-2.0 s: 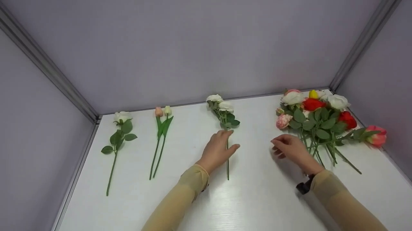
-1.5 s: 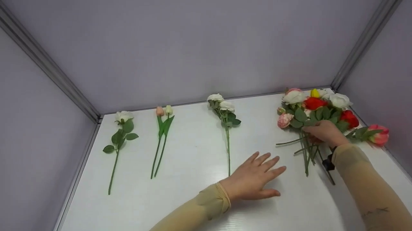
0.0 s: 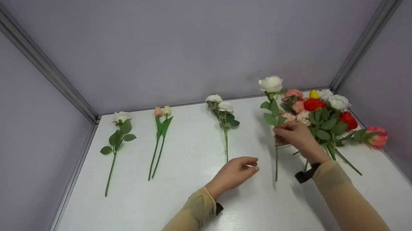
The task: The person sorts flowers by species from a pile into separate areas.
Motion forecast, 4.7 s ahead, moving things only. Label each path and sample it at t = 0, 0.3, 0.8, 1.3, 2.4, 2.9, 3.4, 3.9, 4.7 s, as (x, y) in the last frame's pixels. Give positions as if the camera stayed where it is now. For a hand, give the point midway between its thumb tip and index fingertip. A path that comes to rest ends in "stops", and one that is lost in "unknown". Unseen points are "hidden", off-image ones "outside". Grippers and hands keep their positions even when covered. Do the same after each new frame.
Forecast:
cream white rose: (275, 116) (246, 118) (240, 123) (237, 122) (240, 122) (174, 119) (126, 139) stops
left hand: (259, 162) (243, 164) (240, 167) (240, 167) (237, 165) (166, 155) (114, 170) (121, 161) (252, 179)
right hand: (272, 129) (247, 134) (239, 138) (237, 139) (238, 138) (213, 149) (187, 163) (198, 160) (298, 132)

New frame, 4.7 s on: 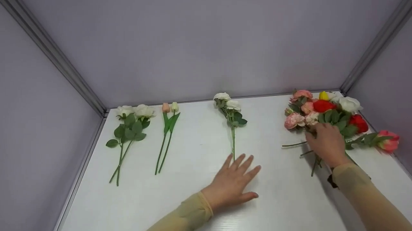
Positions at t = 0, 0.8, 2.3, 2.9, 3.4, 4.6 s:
red rose: (326, 126) (335, 128) (251, 120) (251, 121) (252, 123) (167, 120)
left hand: (259, 178) (290, 191) (249, 168) (249, 168) (249, 169) (167, 152)
right hand: (306, 133) (319, 141) (250, 134) (250, 133) (251, 133) (191, 154)

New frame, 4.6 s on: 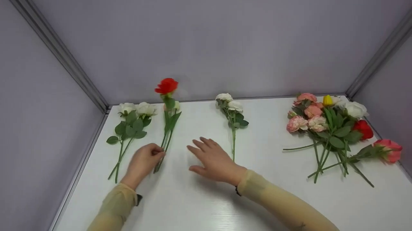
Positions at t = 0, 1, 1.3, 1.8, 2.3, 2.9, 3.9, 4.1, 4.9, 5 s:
red rose: (167, 119) (136, 132) stops
pure white rose: (339, 136) (339, 136) (339, 136) (343, 133) (340, 136) (340, 122) (252, 122) (248, 118) stops
left hand: (167, 151) (134, 158) (155, 142) (274, 182) unknown
right hand: (190, 154) (194, 156) (251, 137) (331, 132) (330, 137) (327, 123) (255, 127) (254, 129) (247, 139) (247, 139)

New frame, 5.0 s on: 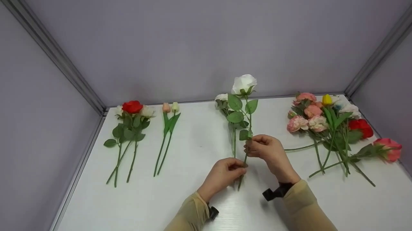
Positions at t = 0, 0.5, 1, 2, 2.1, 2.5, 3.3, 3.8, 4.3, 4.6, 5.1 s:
pure white rose: (247, 121) (245, 120) (246, 120) (141, 118) (124, 124) (121, 132) stops
left hand: (247, 167) (247, 167) (246, 165) (152, 151) (138, 152) (130, 160) (132, 151) (205, 158) (283, 192) (296, 202) (283, 184)
right hand: (248, 140) (247, 142) (247, 141) (187, 155) (177, 160) (166, 168) (184, 159) (241, 130) unknown

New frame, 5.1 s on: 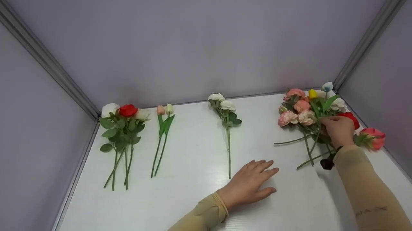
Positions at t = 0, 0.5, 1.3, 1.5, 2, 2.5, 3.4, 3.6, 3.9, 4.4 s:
white and blue tulip: (323, 117) (250, 116) (236, 120) (236, 119) (239, 118) (241, 119) (170, 132) stops
left hand: (276, 176) (247, 158) (242, 165) (241, 164) (240, 163) (240, 159) (168, 156) (167, 156) (166, 156) (182, 152)
right hand: (316, 119) (253, 127) (236, 134) (236, 133) (237, 133) (238, 133) (210, 143) (198, 151) (199, 154) (243, 132)

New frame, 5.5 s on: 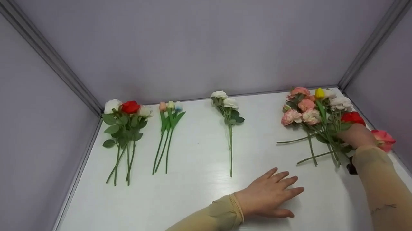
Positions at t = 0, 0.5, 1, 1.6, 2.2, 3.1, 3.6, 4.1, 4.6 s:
coral pink rose: hidden hidden (360, 147) (343, 122) (254, 115) (235, 115) (234, 116) (237, 116) (234, 116)
left hand: (298, 200) (297, 200) (295, 200) (275, 167) (248, 164) (241, 165) (237, 166) (236, 161) (227, 158)

